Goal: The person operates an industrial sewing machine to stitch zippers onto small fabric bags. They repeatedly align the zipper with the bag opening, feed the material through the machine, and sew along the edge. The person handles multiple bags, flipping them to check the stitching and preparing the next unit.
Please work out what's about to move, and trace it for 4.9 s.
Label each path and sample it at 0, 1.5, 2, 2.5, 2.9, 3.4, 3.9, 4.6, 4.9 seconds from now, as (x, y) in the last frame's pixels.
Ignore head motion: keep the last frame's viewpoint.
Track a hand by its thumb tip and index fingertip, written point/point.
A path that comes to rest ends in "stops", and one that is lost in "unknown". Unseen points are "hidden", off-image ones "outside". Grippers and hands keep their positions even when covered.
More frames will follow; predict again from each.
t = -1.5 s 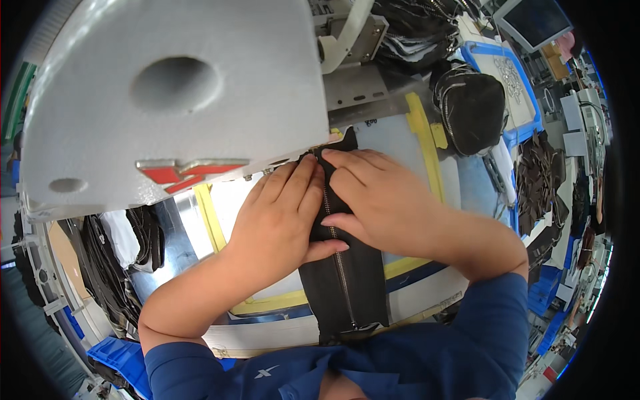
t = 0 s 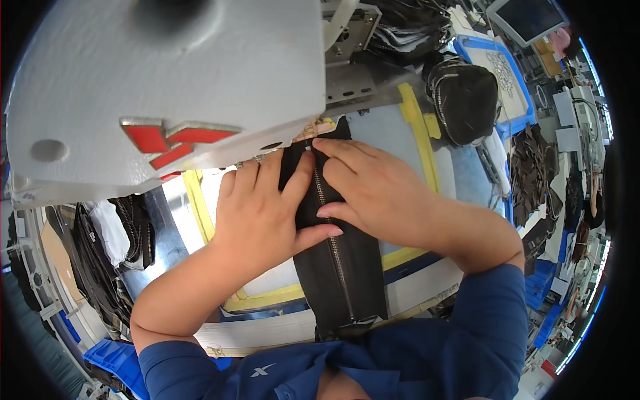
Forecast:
small dark strap tab: hidden (513, 193) (443, 130) hidden hidden hidden hidden hidden hidden
left hand: (329, 231)/(306, 156) (315, 221)/(307, 158) (327, 231)/(318, 176) (341, 247)/(328, 192) (341, 248)/(327, 196) (339, 248)/(327, 198) (330, 227)/(315, 172) (319, 229)/(307, 170) (322, 228)/(304, 166)
right hand: (330, 211)/(328, 165) (512, 201)/(516, 188) (455, 135)/(455, 123) (344, 164)/(330, 152) (340, 171)/(326, 158) (335, 169)/(325, 156) (332, 166)/(322, 155) (338, 174)/(326, 162) (340, 167)/(325, 160)

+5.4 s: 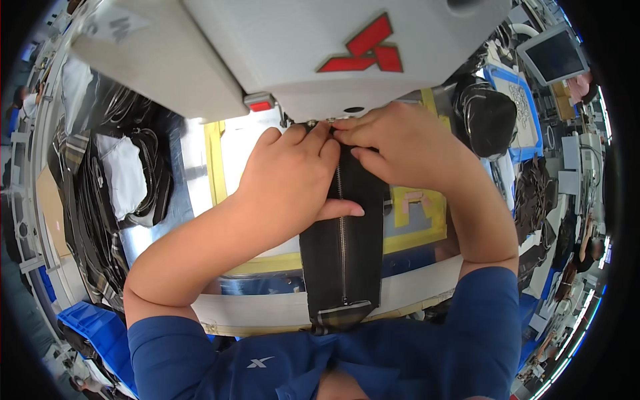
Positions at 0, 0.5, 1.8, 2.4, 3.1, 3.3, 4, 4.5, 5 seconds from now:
black zippered fabric panel: (341, 218) (336, 219) (352, 220) (357, 219) (363, 218) stops
left hand: (350, 212)/(324, 145) (340, 211)/(318, 145) (346, 208)/(338, 146) (348, 208)/(345, 153) (352, 215)/(358, 152) (349, 216)/(354, 151) (352, 216)/(353, 144) stops
right hand: (360, 149)/(347, 139) (353, 152)/(341, 138) (433, 134)/(426, 118) (511, 113)/(509, 106) (372, 143)/(364, 138) (371, 146)/(364, 140) (373, 141)/(365, 126) (372, 155)/(364, 131) (369, 150)/(366, 132)

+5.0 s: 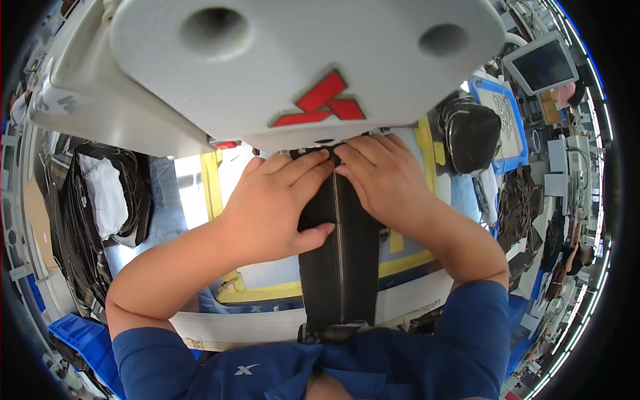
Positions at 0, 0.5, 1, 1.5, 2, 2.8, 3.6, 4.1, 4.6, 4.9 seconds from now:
black zippered fabric panel: (339, 236) (341, 235) (314, 234) stops
left hand: (319, 226)/(328, 167) (319, 220)/(325, 163) (299, 206)/(295, 163) (303, 210)/(295, 159) (317, 221)/(299, 153) (322, 249)/(294, 154) (320, 237)/(295, 146) stops
right hand: (347, 170)/(343, 153) (342, 161)/(339, 145) (320, 158)/(320, 150) (322, 166)/(319, 154) (315, 188)/(317, 148) (306, 215)/(316, 149) stops

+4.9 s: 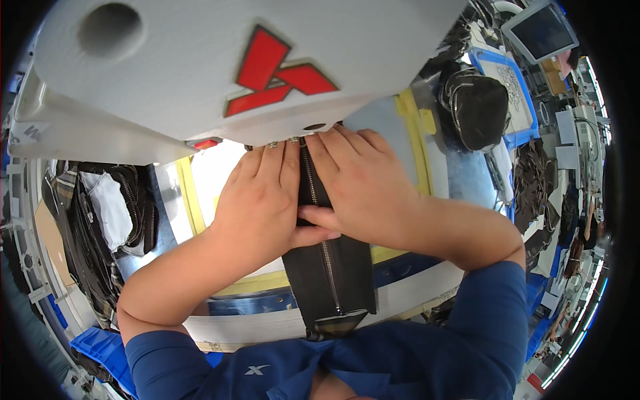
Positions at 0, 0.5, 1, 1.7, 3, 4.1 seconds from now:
small zippered pouch with gray lining: (110, 210) (110, 210) (110, 210) (152, 264) (306, 242) (306, 241)
left hand: (325, 232)/(294, 139) (323, 230)/(295, 142) (220, 212)/(184, 182) (116, 290)/(116, 287) (292, 202)/(292, 190) (293, 199)/(293, 190)
right hand: (308, 208)/(314, 137) (313, 211)/(314, 142) (311, 201)/(326, 144) (306, 275)/(289, 186) (316, 204)/(315, 193) (319, 197)/(319, 190)

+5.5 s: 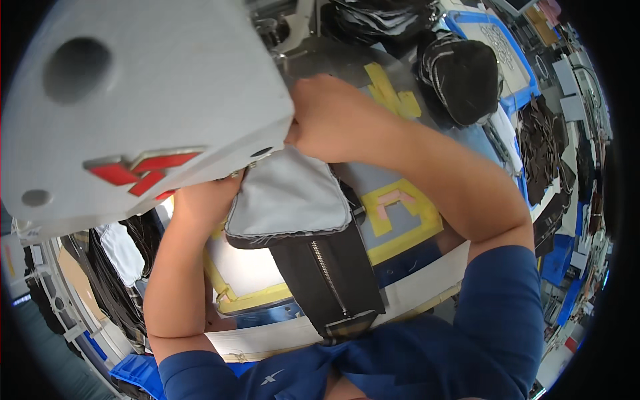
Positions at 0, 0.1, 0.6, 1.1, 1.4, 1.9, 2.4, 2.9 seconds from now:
small zippered pouch with gray lining: (288, 195) (288, 194) (297, 187) (307, 183) (308, 182) (305, 180) (314, 180) (308, 185)
left hand: (245, 154)/(242, 142) (245, 152)/(242, 138) (249, 155)/(242, 136) (253, 157)/(248, 138) (253, 157)/(245, 138) (253, 152)/(245, 135) (251, 163)/(241, 144) (264, 244)/(243, 200)
right hand: (287, 131)/(301, 124) (289, 131)/(300, 124) (287, 125)/(300, 118) (295, 120)/(311, 116) (296, 118)/(311, 114) (297, 120)/(313, 116) (302, 119)/(318, 116) (308, 123)/(319, 119)

